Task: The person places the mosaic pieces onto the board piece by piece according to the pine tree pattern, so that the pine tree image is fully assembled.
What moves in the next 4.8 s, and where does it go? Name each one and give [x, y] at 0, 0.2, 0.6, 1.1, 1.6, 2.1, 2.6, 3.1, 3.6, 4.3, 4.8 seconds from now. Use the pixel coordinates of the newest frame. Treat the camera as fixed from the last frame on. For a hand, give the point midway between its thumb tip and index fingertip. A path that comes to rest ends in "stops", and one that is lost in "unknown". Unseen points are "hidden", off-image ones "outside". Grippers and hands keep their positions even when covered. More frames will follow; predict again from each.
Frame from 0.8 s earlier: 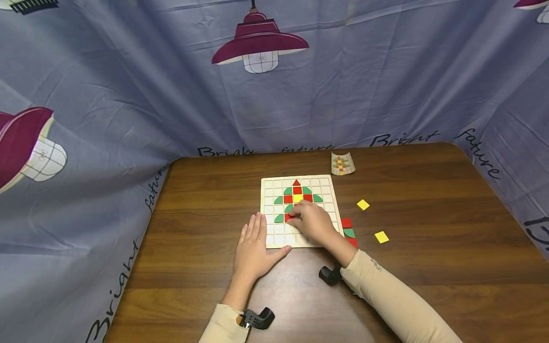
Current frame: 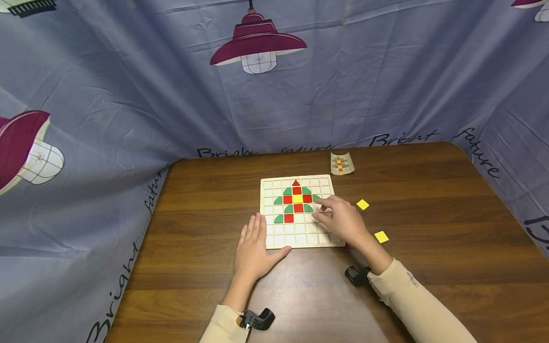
yellow square tile: [363, 204] [363, 204] [362, 204] [362, 204] [361, 204] [351, 204] [319, 210] [301, 216] stops
right hand: [320, 209] [341, 203] [365, 200] [368, 207] [367, 207] [357, 203] [325, 210] [306, 215] [305, 217] stops

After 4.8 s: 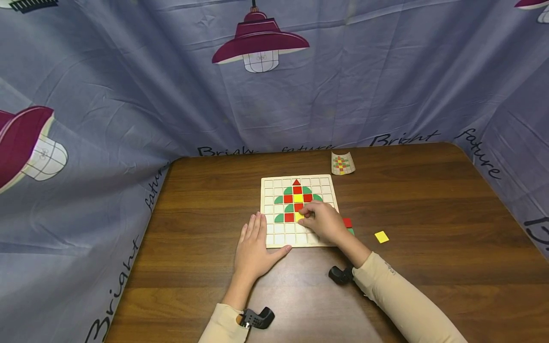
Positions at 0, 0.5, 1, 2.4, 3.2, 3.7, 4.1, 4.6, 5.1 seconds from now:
right hand: [304, 220] [305, 223] [327, 216] [355, 219] [356, 222] [358, 217] [359, 217] [356, 220] [347, 214]

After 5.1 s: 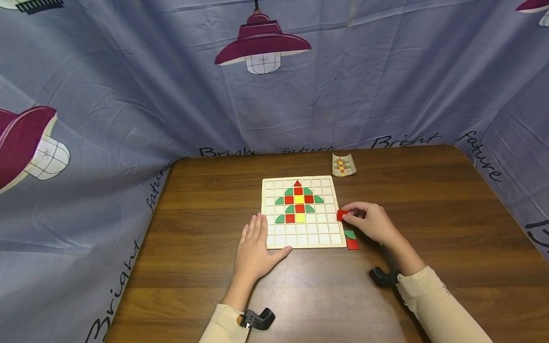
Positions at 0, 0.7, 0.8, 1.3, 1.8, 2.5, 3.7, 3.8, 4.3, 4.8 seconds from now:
red square tile: [341, 215] [314, 217] stops
green quarter-circle tile: [350, 234] hidden hidden hidden hidden hidden [351, 225] [351, 224] [355, 225] [357, 223]
right hand: [348, 215] [320, 217] [318, 218] [316, 219] [316, 219] [321, 212] [355, 226] stops

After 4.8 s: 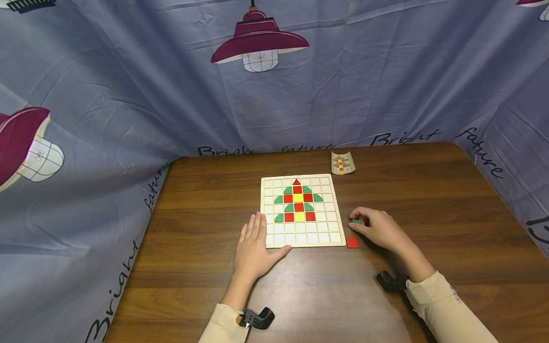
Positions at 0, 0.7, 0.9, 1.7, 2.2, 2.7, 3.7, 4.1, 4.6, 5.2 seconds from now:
green quarter-circle tile: [357, 222] [347, 217] [337, 214] [326, 210] [325, 213] [325, 212] [323, 214] stops
right hand: [356, 224] [344, 219] [336, 216] [326, 214] [324, 217] stops

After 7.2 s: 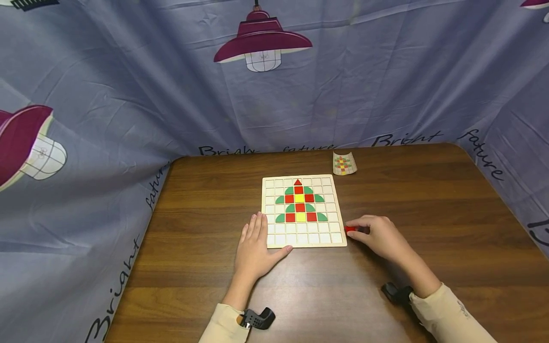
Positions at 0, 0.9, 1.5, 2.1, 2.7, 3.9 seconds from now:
red square tile: [351, 229] [304, 224] stops
right hand: [352, 231] [306, 227] [305, 229] [304, 229] [305, 233] [369, 221]

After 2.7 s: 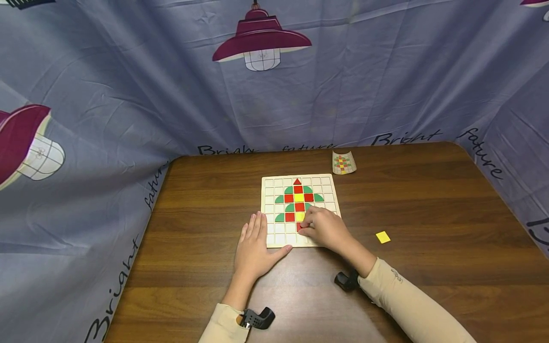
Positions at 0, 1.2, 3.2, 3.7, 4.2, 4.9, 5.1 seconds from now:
yellow square tile: [383, 237] hidden [333, 224] [302, 235] stops
right hand: [305, 232] [369, 221] [336, 225] [304, 236] stops

